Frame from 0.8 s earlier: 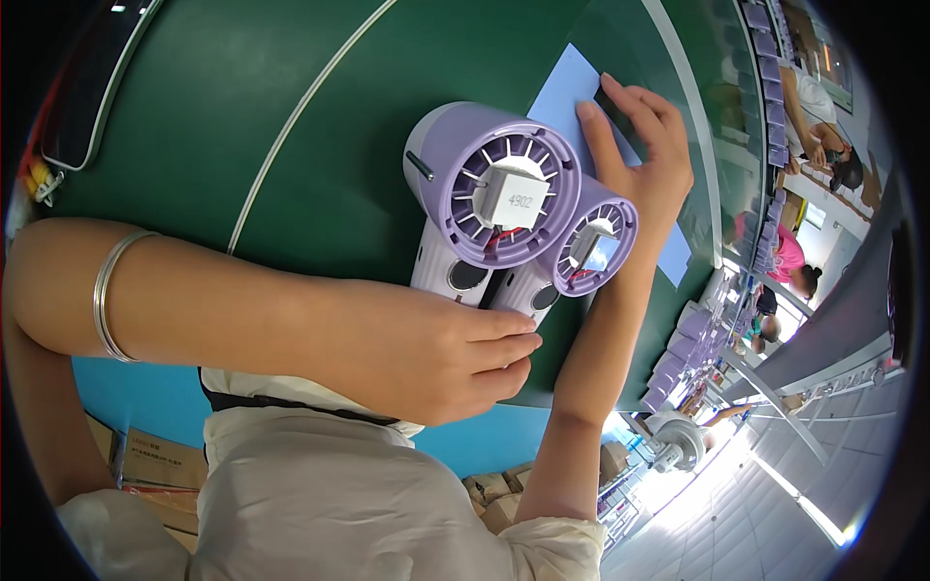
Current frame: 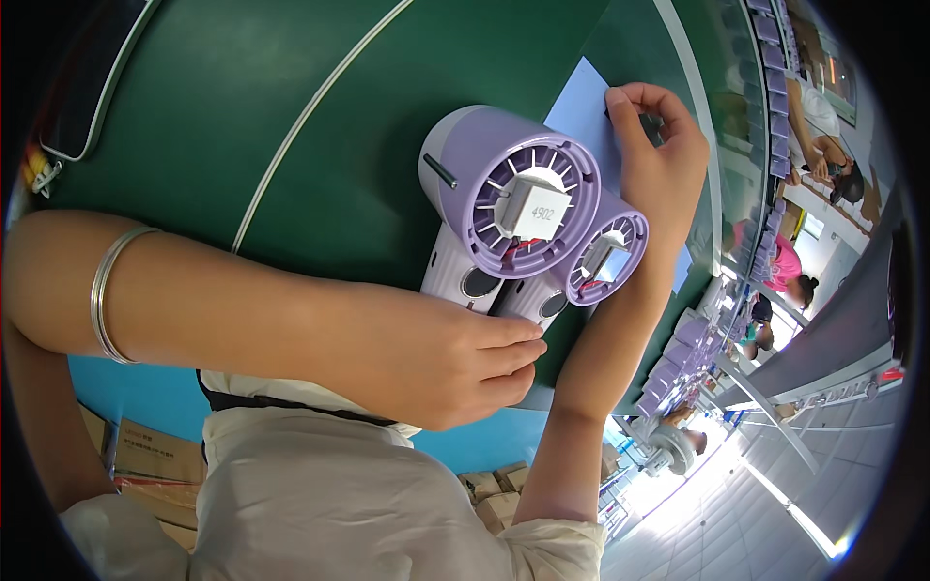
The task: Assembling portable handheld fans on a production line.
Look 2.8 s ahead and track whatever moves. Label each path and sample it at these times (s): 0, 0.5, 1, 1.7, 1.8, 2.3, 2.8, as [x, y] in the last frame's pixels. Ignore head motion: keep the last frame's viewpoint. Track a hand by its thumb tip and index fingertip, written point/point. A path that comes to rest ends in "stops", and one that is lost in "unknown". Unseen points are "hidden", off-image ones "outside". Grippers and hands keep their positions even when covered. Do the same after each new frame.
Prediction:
small blue square pad: [604, 96] [622, 105] [546, 272] [556, 219] [559, 219] [567, 216] [553, 206]
right hand: [614, 96]/[618, 96] [637, 112]/[640, 102] [559, 272]/[650, 249] [571, 216]/[652, 198] [571, 217]/[656, 199] [577, 218]/[660, 204] [579, 220]/[641, 203]

